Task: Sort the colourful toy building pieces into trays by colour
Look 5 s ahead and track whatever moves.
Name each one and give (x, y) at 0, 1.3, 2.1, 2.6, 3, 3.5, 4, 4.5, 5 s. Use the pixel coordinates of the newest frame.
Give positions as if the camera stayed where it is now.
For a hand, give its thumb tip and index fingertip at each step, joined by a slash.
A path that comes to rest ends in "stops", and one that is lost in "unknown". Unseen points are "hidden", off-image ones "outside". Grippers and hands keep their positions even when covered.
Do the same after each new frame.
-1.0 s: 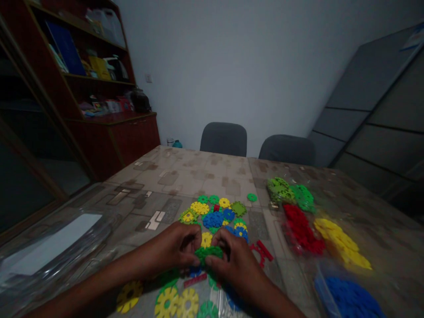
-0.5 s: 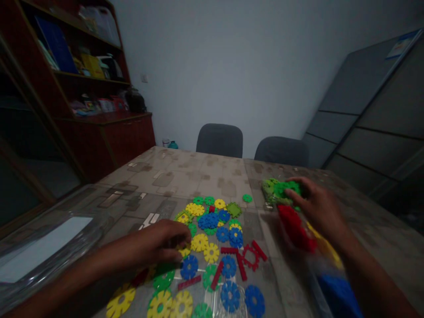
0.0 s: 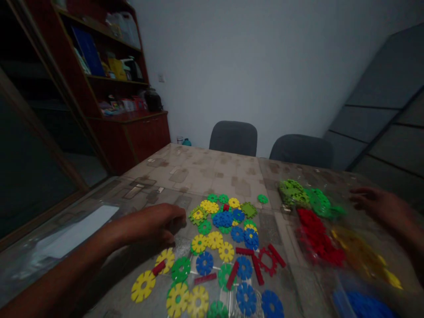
bunch of yellow toy discs: (197, 301) (197, 301) (198, 304) (201, 308) (200, 308) (214, 289) (222, 263) (342, 218) (349, 223)
left hand: (169, 243)/(181, 230) (186, 248)/(190, 241) (168, 301)/(185, 290) (165, 308)/(187, 291) (185, 281)/(194, 278) (207, 254)/(201, 250) (215, 281)/(208, 265) (203, 239)/(206, 236) (153, 257)/(166, 238)

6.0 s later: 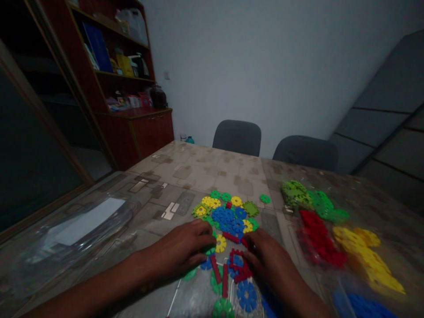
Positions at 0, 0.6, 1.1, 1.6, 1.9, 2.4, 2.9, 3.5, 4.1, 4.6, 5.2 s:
bunch of red toy sticks: (233, 238) (227, 236) (225, 235) (225, 239) (224, 255) (231, 245) (223, 245) (330, 225) (321, 235) (321, 235) hidden
bunch of blue toy discs: (227, 219) (227, 219) (227, 219) (227, 219) (227, 219) (227, 219) (227, 219) (227, 219) (227, 219) (227, 219) (215, 228)
left hand: (205, 258)/(213, 252) (212, 270)/(215, 269) (215, 256)/(209, 257) (211, 249)/(208, 248) (217, 263)/(218, 260) (228, 278)/(224, 273) (217, 248)/(214, 250) (199, 233)/(201, 231) unknown
right hand: (249, 251)/(244, 247) (231, 243)/(230, 241) (227, 243)/(226, 242) (233, 238)/(231, 242) (240, 250)/(232, 248) (238, 246)/(234, 250) (225, 251)/(222, 249) (323, 223)/(318, 221) (274, 262)/(265, 251) (239, 263)/(234, 263) (227, 234)/(219, 232)

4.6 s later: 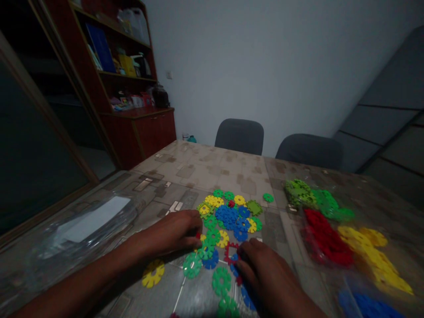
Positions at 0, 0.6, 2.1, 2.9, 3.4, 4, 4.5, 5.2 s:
bunch of blue toy discs: (228, 216) (219, 226) (240, 238) (220, 233) (219, 231) (271, 205) (399, 271) outside
left hand: (200, 242)/(199, 240) (206, 227)/(208, 227) (215, 223)/(214, 225) (212, 226)/(206, 231) (218, 233)/(214, 226) (216, 228)/(219, 220) (212, 230)/(216, 230) (176, 255)/(183, 218)
right hand: (243, 261)/(238, 261) (231, 233)/(223, 230) (244, 241)/(239, 235) (234, 237)/(237, 234) (224, 230)/(231, 229) (275, 207)/(282, 206) (405, 269)/(410, 277) (259, 235)/(257, 219)

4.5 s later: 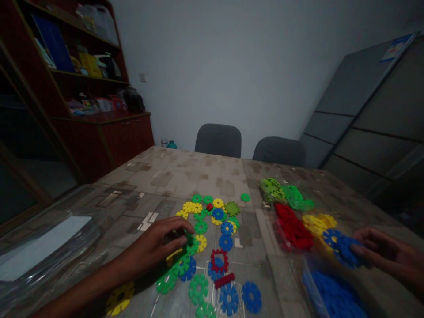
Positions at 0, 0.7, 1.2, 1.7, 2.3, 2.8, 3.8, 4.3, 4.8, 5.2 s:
bunch of blue toy discs: (343, 246) (335, 286) (335, 286) hidden hidden hidden hidden hidden hidden hidden
pile of mixed toy pieces: (206, 248) (206, 248) (204, 247) (202, 249) (202, 249) (194, 256) stops
bunch of blue toy discs: (240, 299) (240, 299) (240, 299) (240, 299) (240, 299) (240, 299) (240, 299) (220, 314) (218, 311) (232, 292)
left hand: (188, 238)/(193, 237) (150, 272)/(158, 230) outside/(190, 246) (195, 212)/(197, 194) (192, 215)/(197, 208) (188, 225)/(191, 209) (185, 236)/(192, 238) (158, 285)/(173, 264) unknown
right hand: (345, 244)/(350, 249) (235, 235)/(234, 220) (219, 210)/(219, 208) (232, 298)/(233, 256) (220, 230)/(224, 215) (205, 222)/(201, 225) (222, 269)/(220, 268) outside/(229, 306) outside/(213, 291) (251, 301)/(241, 292)

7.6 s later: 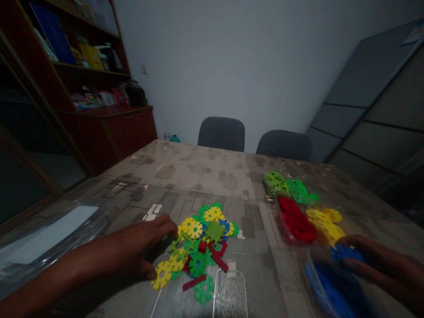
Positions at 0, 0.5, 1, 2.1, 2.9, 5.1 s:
bunch of blue toy discs: (346, 254) (331, 268) (329, 274) hidden hidden hidden
bunch of yellow toy discs: (166, 271) (166, 271) (166, 271) (161, 250) (166, 265) (169, 270)
right hand: (343, 256)/(335, 246) (328, 269)/(319, 265) (240, 269)/(229, 272) (192, 230)/(190, 224) (193, 226)/(189, 226) (208, 241)/(211, 244)

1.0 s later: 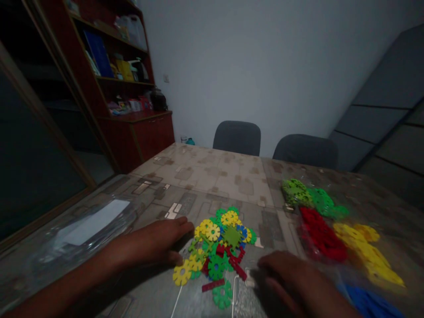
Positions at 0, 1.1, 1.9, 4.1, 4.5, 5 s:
bunch of yellow toy discs: (185, 270) (181, 247) (186, 263) (189, 268) stops
left hand: (176, 266)/(188, 245) (173, 249)/(177, 247) (179, 267)/(184, 260) (186, 267)/(191, 273) (184, 272)/(195, 260) (183, 275)/(189, 260)
right hand: (260, 279)/(248, 280) (209, 232)/(207, 225) (210, 228)/(206, 227) (225, 245)/(228, 248) (216, 228)/(211, 225) (211, 230)/(210, 221)

